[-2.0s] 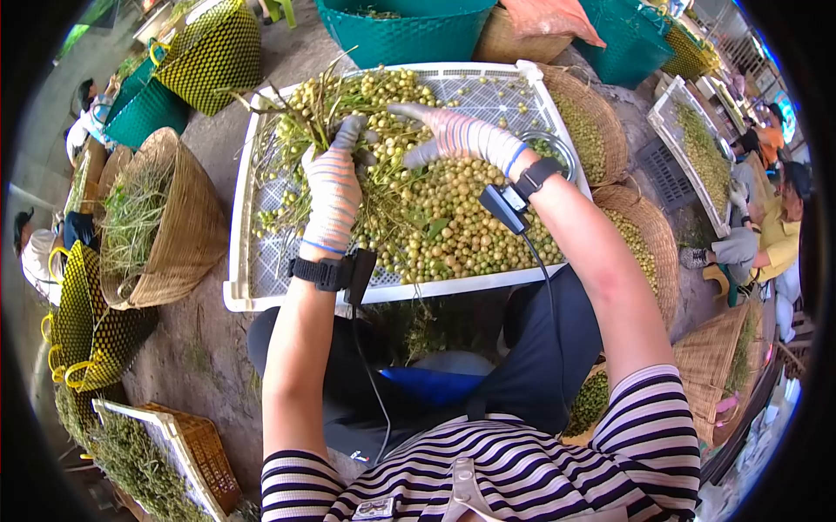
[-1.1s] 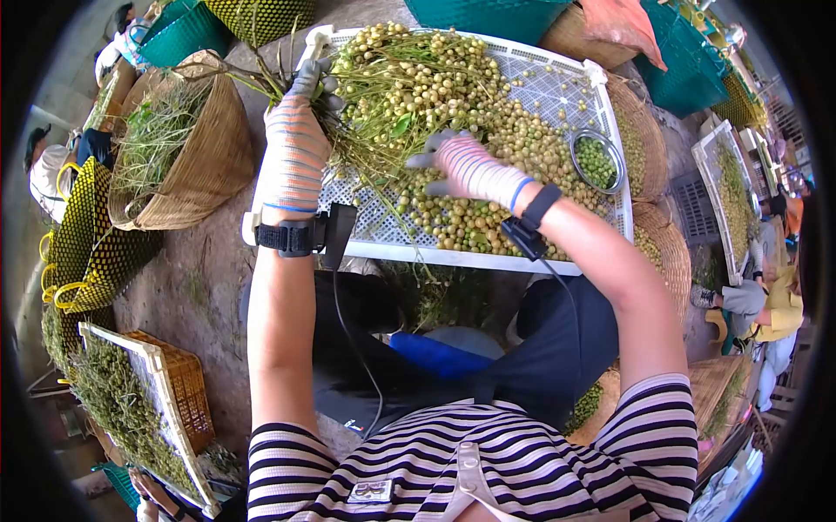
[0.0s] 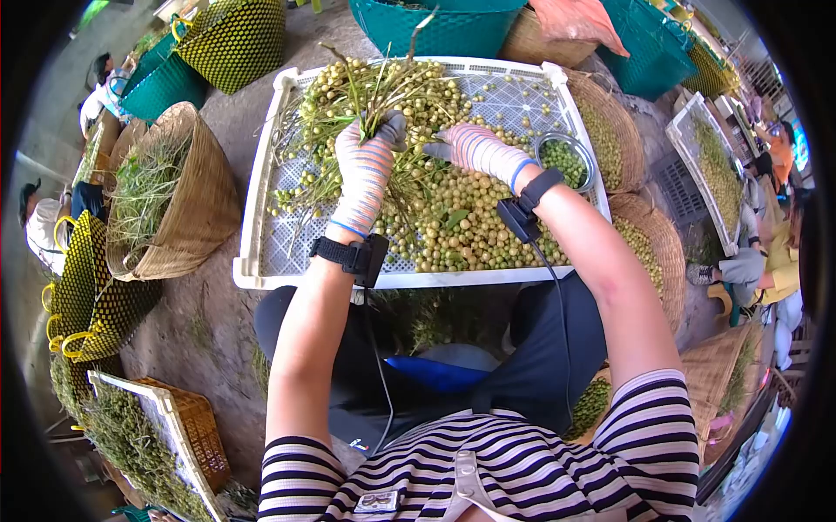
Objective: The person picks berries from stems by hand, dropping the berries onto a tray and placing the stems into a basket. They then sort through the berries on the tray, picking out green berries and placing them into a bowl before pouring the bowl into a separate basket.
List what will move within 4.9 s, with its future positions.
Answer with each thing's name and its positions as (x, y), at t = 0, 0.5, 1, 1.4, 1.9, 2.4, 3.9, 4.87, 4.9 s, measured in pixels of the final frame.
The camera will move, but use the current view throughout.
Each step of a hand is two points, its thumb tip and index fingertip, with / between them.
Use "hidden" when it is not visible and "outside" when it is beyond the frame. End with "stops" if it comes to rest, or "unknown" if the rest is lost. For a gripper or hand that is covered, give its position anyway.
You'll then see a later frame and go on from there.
thick bunch of branching berry stems: (370, 130) (371, 125) (338, 134) (320, 149) (285, 172) (240, 167) (328, 114) (333, 117) (336, 119)
left hand: (395, 121)/(395, 115) (401, 115)/(401, 112) (354, 109)/(357, 114) (329, 118)/(335, 123) (284, 137)/(288, 142) (249, 147)/(251, 145) (316, 103)/(341, 93) (367, 109)/(363, 98) (370, 111)/(367, 99)
right hand: (427, 149)/(441, 141) (453, 137)/(456, 131) (459, 145)/(451, 117) (397, 172)/(402, 177) (417, 159)/(421, 154) (374, 163)/(372, 163) (413, 137)/(417, 126) (376, 161)/(370, 126) (369, 164)/(367, 135)

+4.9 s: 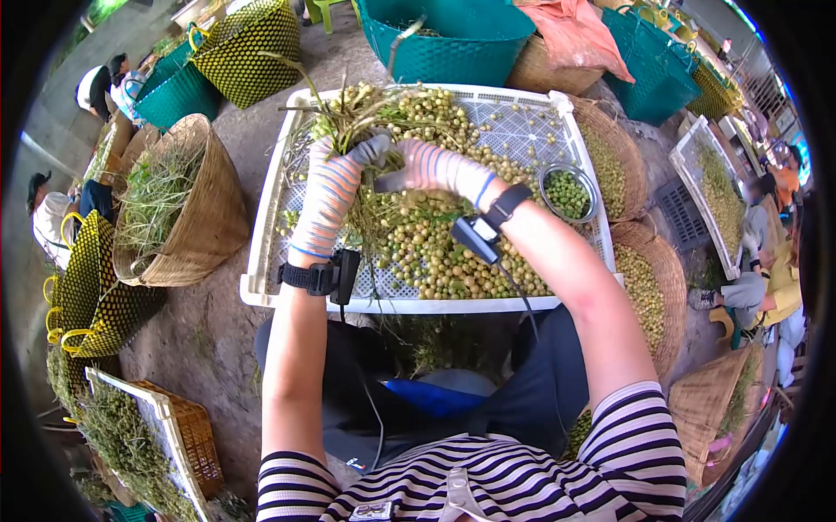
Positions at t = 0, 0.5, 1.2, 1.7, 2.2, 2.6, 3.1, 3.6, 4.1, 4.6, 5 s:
thick bunch of branching berry stems: (347, 149) (357, 162) (371, 157) (352, 154) (343, 150) (346, 150) (343, 155) (388, 160) (377, 154) (392, 161) (388, 157)
left hand: (380, 143)/(378, 131) (337, 147)/(364, 135) (355, 141)/(376, 128) (340, 139)/(365, 129) (353, 133)/(356, 120) (376, 134)/(375, 128) (382, 141)/(373, 131) (420, 156)/(416, 153) (407, 148)/(404, 141) (415, 160)/(414, 147) (402, 155)/(409, 142)
right hand: (378, 193)/(377, 164) (399, 171)/(412, 162) (452, 184)/(457, 171) (442, 180)/(450, 160) (461, 183)/(466, 161) (403, 189)/(385, 151) (407, 175)/(423, 175) (425, 186)/(437, 174) (436, 190)/(422, 162) (421, 186)/(431, 175) (429, 179)/(443, 169)

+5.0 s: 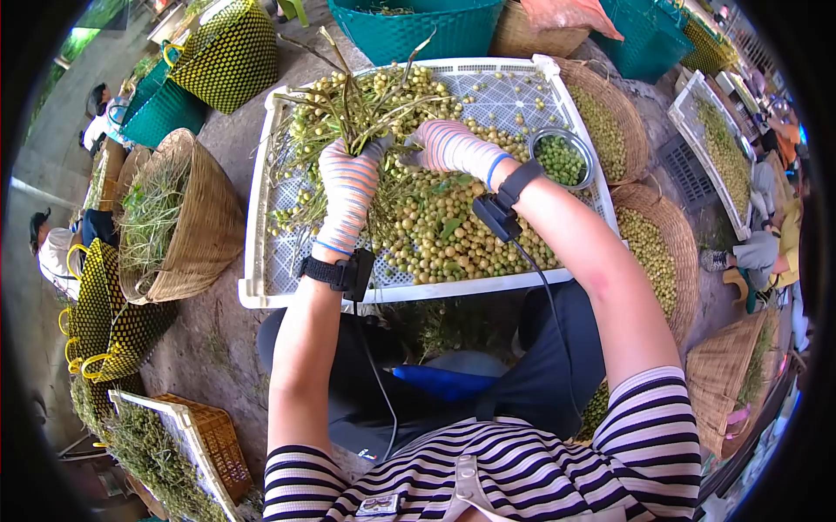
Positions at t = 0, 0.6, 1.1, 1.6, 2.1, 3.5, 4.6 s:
thick bunch of branching berry stems: (357, 146) (300, 156) (304, 164) (300, 172) (272, 190) (300, 406) hidden
left hand: (371, 142)/(377, 127) (306, 128)/(304, 123) (306, 135)/(312, 135) (289, 142)/(299, 140) (262, 155)/(276, 135) (300, 392)/(296, 383) (403, 145)/(402, 138)
right hand: (406, 162)/(421, 149) (411, 160)/(394, 130) (410, 161)/(394, 154) (372, 178)/(372, 180) (351, 207)/(338, 181) (408, 184)/(408, 172) (400, 127)/(394, 118)

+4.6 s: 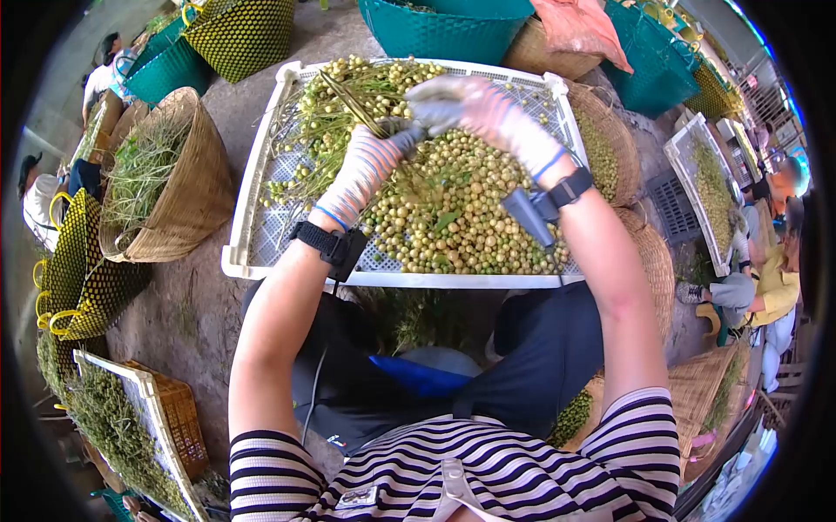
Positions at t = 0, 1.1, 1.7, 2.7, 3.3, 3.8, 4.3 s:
slim bunch of straight berry stems: (379, 133) (378, 122) (381, 118) (368, 115) (352, 110) (353, 115) (360, 117)
left hand: (421, 130)/(419, 125) (412, 132)/(409, 128) (411, 118)/(408, 119) (403, 113)/(403, 114) (391, 107)/(391, 107) (389, 112)/(388, 113) (395, 113)/(394, 115)
right hand: (424, 111)/(417, 104) (414, 147)/(414, 140) (425, 144)/(434, 138) (434, 153)/(418, 148) (461, 154)/(455, 168) (550, 154)/(540, 147) (454, 181)/(450, 154)

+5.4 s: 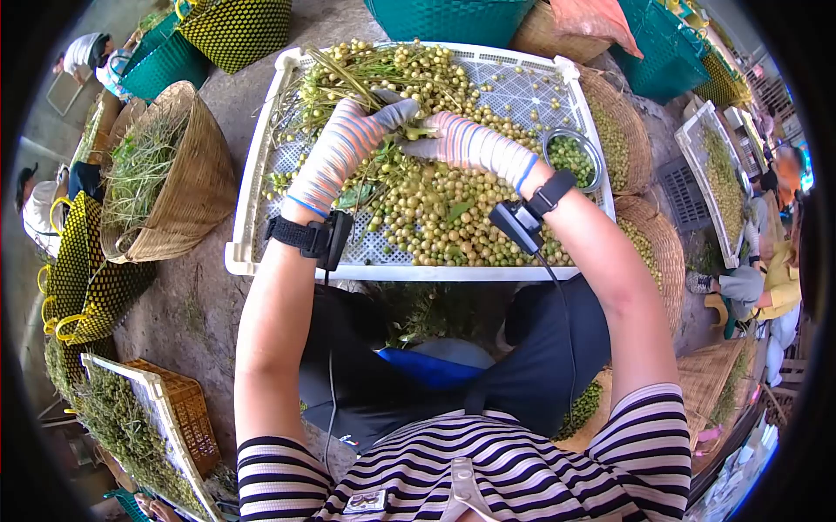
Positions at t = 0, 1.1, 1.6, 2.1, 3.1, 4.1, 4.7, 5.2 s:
slim bunch of straight berry stems: (367, 102) (386, 91) (374, 91) (380, 93) (385, 99) (359, 87) (377, 95) (358, 97)
left hand: (411, 103)/(410, 101) (421, 82)/(414, 99) (408, 81)/(404, 97) (412, 79)/(408, 86) (431, 97)/(430, 108) (407, 77)/(411, 86) (431, 93)/(432, 99) (410, 83)/(411, 87)
right hand: (410, 151)/(404, 145) (437, 123)/(437, 122) (414, 149)/(420, 131) (433, 140)/(449, 132) (425, 134)/(430, 133) (431, 148)/(427, 107) (447, 148)/(465, 139) (437, 155)/(425, 121)

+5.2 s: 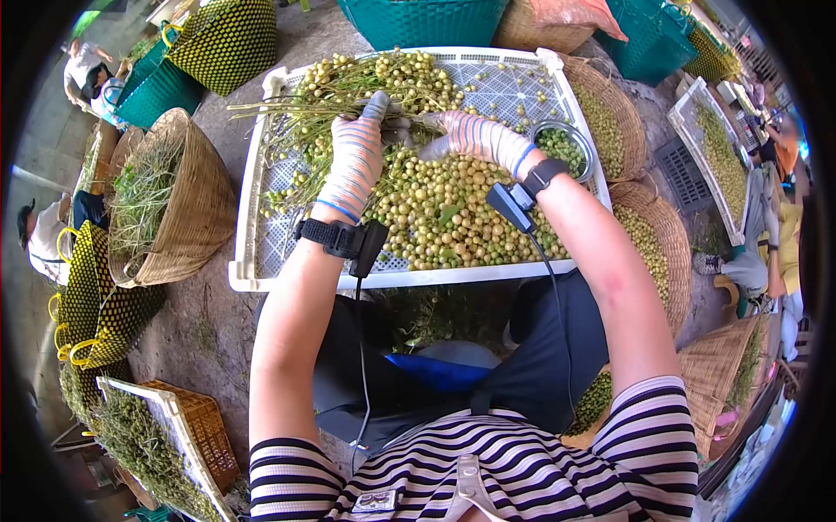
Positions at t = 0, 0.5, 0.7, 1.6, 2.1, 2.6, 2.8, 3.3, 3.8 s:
slim bunch of straight berry stems: (336, 114) (329, 116) (332, 115) (182, 165) (268, 383) hidden hidden hidden hidden
green leaf: (448, 214) (448, 214) (448, 214) (448, 214) (445, 219) (415, 208) (420, 232) hidden hidden
left hand: (383, 94)/(385, 98) (379, 96)/(383, 101) (384, 95)/(387, 99) (202, 142)/(214, 134) (275, 378)/(263, 360) (335, 224)/(331, 192) (413, 218)/(415, 207) (394, 209)/(389, 179) (378, 157)/(372, 157)
right hand: (418, 161)/(406, 129) (427, 148)/(431, 148) (442, 137)/(461, 134) (498, 177)/(502, 161) (451, 217)/(449, 203) (418, 200)/(425, 203) (412, 220)/(419, 221) (439, 307)/(424, 285) (410, 165)/(394, 121)

